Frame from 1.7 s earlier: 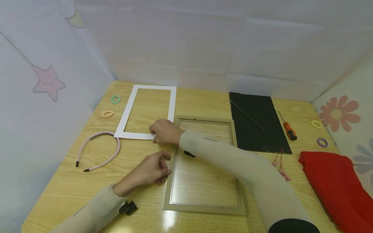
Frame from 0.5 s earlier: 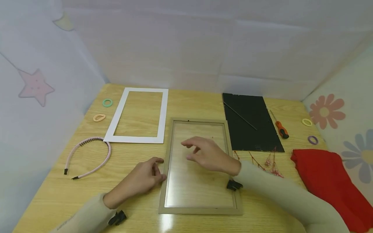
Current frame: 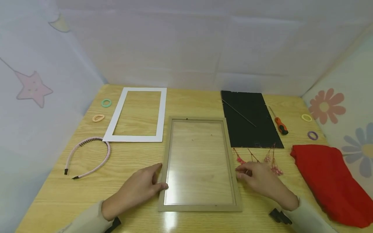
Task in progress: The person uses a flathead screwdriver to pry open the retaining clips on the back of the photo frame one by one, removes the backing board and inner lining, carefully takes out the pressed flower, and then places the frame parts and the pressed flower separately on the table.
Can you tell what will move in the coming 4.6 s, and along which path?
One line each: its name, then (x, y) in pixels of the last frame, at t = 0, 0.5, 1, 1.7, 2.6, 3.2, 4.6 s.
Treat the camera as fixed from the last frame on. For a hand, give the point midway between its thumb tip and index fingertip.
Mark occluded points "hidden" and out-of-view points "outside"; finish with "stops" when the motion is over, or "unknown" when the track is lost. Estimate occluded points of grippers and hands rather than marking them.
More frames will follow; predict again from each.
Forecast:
wooden photo frame: (199, 161) (198, 163) (201, 164) (199, 164) (198, 164) (198, 165) (197, 170)
clear plastic sheet: (199, 161) (199, 161) (201, 164) (199, 164) (200, 163) (205, 161) (218, 83)
left hand: (161, 176) (160, 179) (161, 176) (164, 176) (161, 175) (160, 177) (160, 162)
right hand: (230, 172) (228, 181) (233, 177) (233, 176) (229, 175) (230, 171) (245, 90)

